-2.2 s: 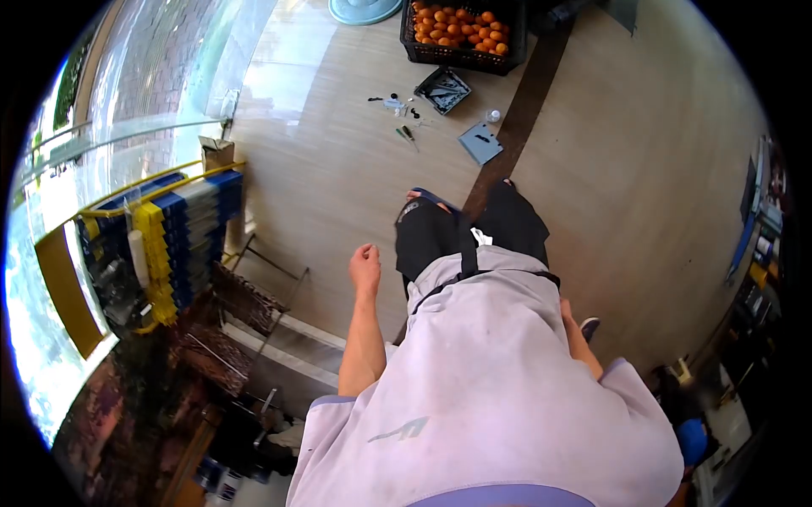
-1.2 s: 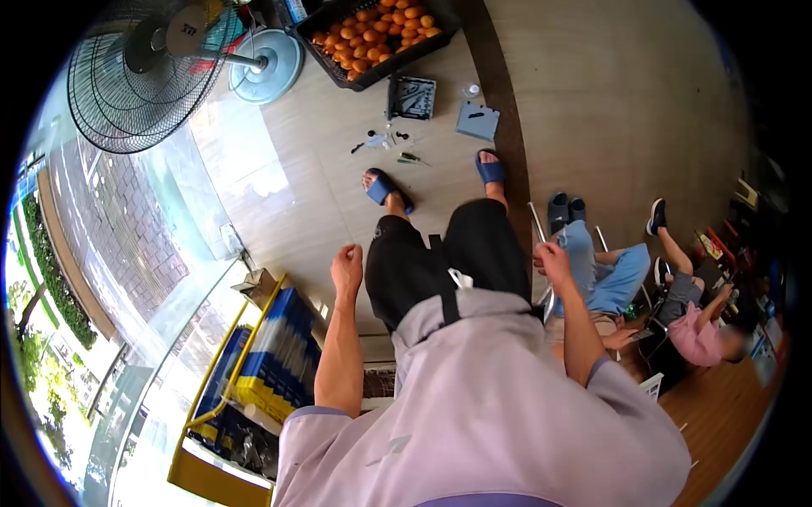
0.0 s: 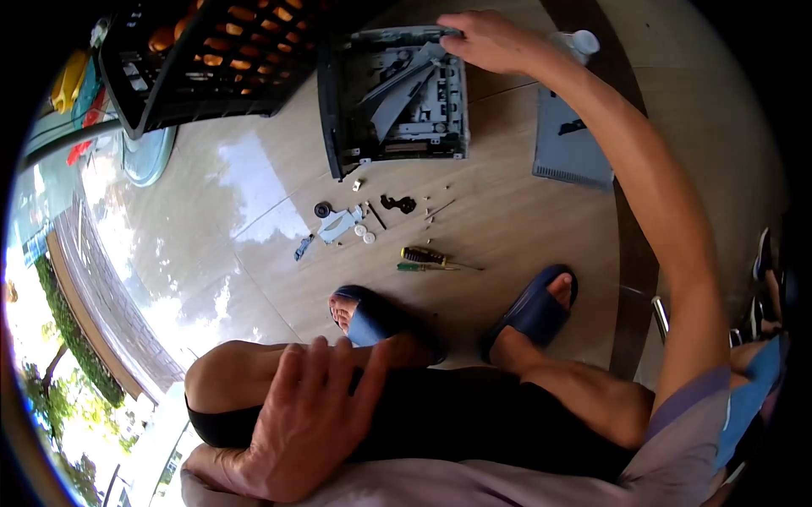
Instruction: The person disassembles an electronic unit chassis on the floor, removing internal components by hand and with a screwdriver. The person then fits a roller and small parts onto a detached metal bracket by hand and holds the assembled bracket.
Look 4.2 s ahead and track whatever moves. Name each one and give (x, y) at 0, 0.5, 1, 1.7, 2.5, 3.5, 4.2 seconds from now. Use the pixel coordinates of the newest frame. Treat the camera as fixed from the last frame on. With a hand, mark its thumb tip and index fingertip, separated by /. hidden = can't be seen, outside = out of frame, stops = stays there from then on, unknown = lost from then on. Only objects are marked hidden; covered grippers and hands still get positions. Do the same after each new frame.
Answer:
open electronic unit chassis: (396, 96) (406, 104) (460, 134) (481, 153) stops
small black plastic piece: (571, 127) (571, 127) (571, 127) (571, 127) (571, 127) (584, 211) (508, 270)
left hand: (365, 396)/(381, 344) (408, 443)/(430, 401) (397, 419)/(425, 370) (454, 165)/(442, 152) (438, 109)/(426, 102) (578, 188)/(570, 156) (494, 267)/(476, 260)
right hand: (445, 34)/(448, 24) (471, 50)/(464, 55) (519, 79)/(516, 83) (625, 131)/(622, 123) (594, 139)/(582, 122) (588, 225)/(575, 205) (528, 280)/(523, 265)

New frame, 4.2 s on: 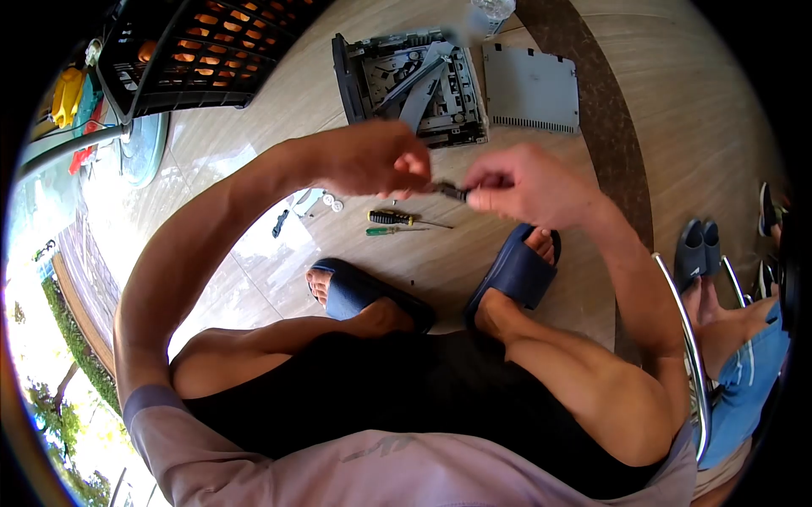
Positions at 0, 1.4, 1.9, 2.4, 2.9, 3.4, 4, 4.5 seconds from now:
gray metal cover plate: (532, 87) (532, 87) (532, 87) (532, 87) (532, 87) (532, 87) (532, 87) (542, 111)
small black plastic piece: (450, 191) (477, 204) stops
left hand: (432, 188)/(419, 189) (403, 100)/(378, 87) (404, 72)/(377, 68) (392, 69)/(367, 74) (391, 70)/(369, 75) (395, 72)/(371, 77) (390, 67)/(369, 72) (381, 71)/(358, 69)
right hand: (474, 199)/(469, 189) (523, 167)/(525, 167) (585, 104)/(600, 94) (577, 82)/(570, 59) (574, 77)/(577, 60) (577, 84)/(585, 72) (583, 87)/(581, 86) (585, 106)/(584, 103)

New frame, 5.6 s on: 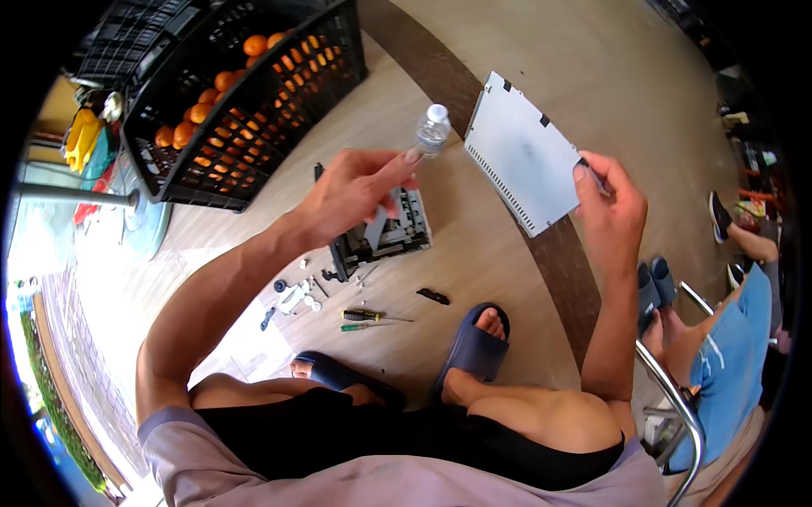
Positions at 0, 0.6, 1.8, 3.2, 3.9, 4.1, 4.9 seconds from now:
gray metal cover plate: (524, 153) (420, 156) (430, 187) (525, 238) (503, 243) (501, 242) (481, 263)
metal bracket with black disc: (293, 297) (293, 297) (293, 297) (293, 297) (293, 297) (286, 301) (223, 97)
left hand: (415, 151)/(412, 168) (384, 152)/(397, 160) (382, 174)/(391, 187) (263, 300)/(254, 279) (294, 309)/(284, 283) (291, 307)/(279, 288) (199, 151)/(208, 120)
right hand: (574, 169)/(572, 156) (415, 251)/(415, 227) (502, 175)/(488, 179) (555, 239)/(554, 241) (526, 246)/(529, 254) (525, 246)/(532, 256) (299, 103)/(312, 90)

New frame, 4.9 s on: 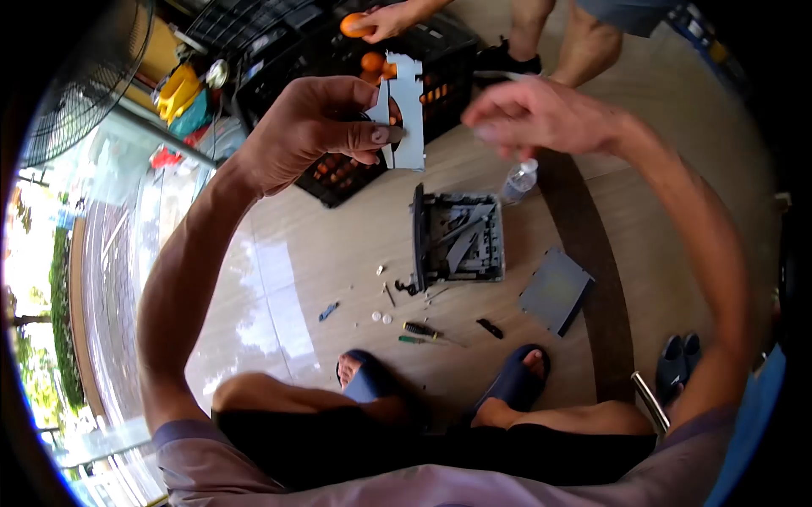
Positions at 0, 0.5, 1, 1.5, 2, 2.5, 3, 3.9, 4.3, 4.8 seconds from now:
metal bracket with black disc: (402, 112) (468, 149) (491, 151) (500, 153) (510, 150) (514, 152) (498, 153) (490, 164) (484, 175) (477, 182)
left hand: (375, 144)/(383, 123) (445, 184)/(452, 143) (439, 191)/(448, 139) (442, 198)/(434, 159) (452, 215)/(455, 155) (453, 217)/(449, 173) (450, 197)/(443, 167) (453, 211)/(455, 167) (448, 181)/(454, 150) (448, 190)/(454, 171)
right hand: (463, 137)/(457, 129) (478, 144)/(480, 155) (496, 140)/(495, 151) (504, 142)/(501, 149) (517, 136)/(509, 139) (522, 139)/(513, 143) (506, 143)/(502, 150) (496, 161)/(494, 160) (496, 179)/(493, 172) (488, 184)/(486, 175)

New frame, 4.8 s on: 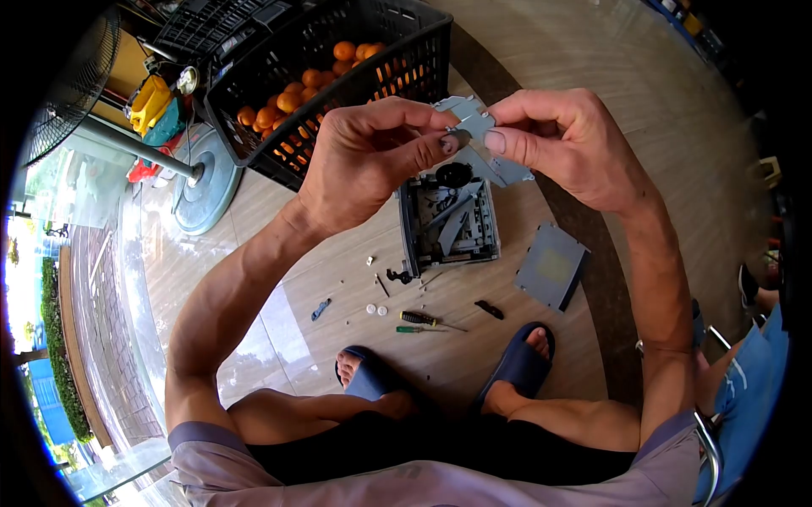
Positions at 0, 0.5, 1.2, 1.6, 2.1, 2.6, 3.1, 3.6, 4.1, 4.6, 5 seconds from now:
metal bracket with black disc: (477, 139) (473, 141) (466, 145) (465, 146) (464, 146) (467, 144) (470, 143) (505, 121) (496, 130) (494, 151) (512, 157)
small yellow object: hidden hidden hidden hidden hidden hidden hidden (342, 475) (360, 474) hidden hidden
left hand: (449, 146)/(453, 127) (446, 143)/(452, 132) (440, 148)/(446, 136) (440, 148)/(445, 138) (439, 148)/(445, 137) (441, 148)/(447, 135) (440, 154)/(444, 128) (250, 312)/(245, 305) (381, 472)/(356, 469) (367, 458)/(354, 453) (384, 483)/(381, 473)
right hand: (492, 137)/(488, 130) (489, 132)/(480, 133) (481, 134)/(468, 133) (480, 137)/(469, 134) (478, 138)/(469, 134) (479, 137)/(470, 132) (481, 130)/(473, 130) (510, 108)/(502, 104) (498, 115)/(492, 112) (494, 123)/(490, 132) (514, 120)/(510, 133)

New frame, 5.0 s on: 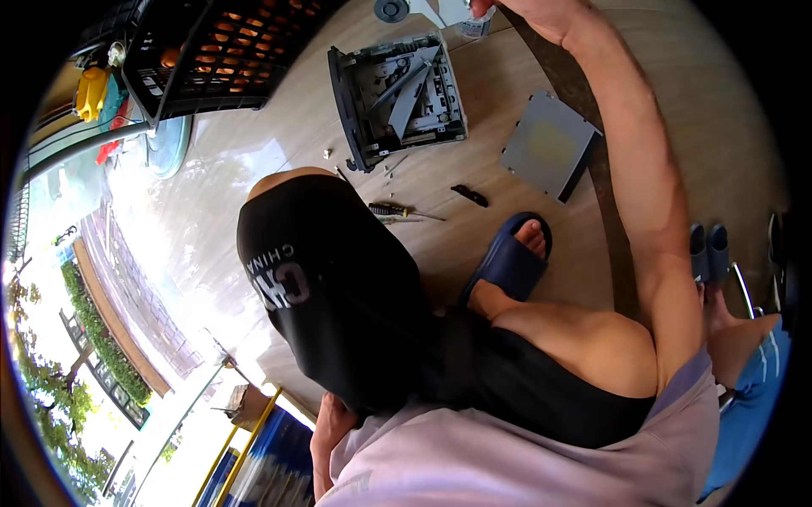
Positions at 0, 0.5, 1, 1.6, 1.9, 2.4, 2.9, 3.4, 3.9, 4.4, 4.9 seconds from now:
metal bracket with black disc: (434, 10) (433, 8) (431, 18) (433, 17) (439, 26) (471, 2) (479, 11) (464, 22) (469, 30) (442, 65) (428, 71)
bunch of gray metal strips: (407, 91) (407, 91) (407, 91) (407, 91) (407, 91) (407, 91) (407, 91) (406, 92) (377, 82) (262, 11) (274, 13)
left hand: (354, 397)/(353, 385) (349, 380)/(352, 376) (362, 402)/(369, 396) (379, 402)/(380, 394) (363, 417)/(363, 406) outside (406, 47)/(378, 40) (412, 106)/(393, 89) (396, 78)/(374, 91) outside outside
right hand: outside outside outside outside outside outside outside (461, 1)/(467, 16) (467, 8)/(474, 22) (438, 46)/(445, 50) (423, 55)/(431, 54)

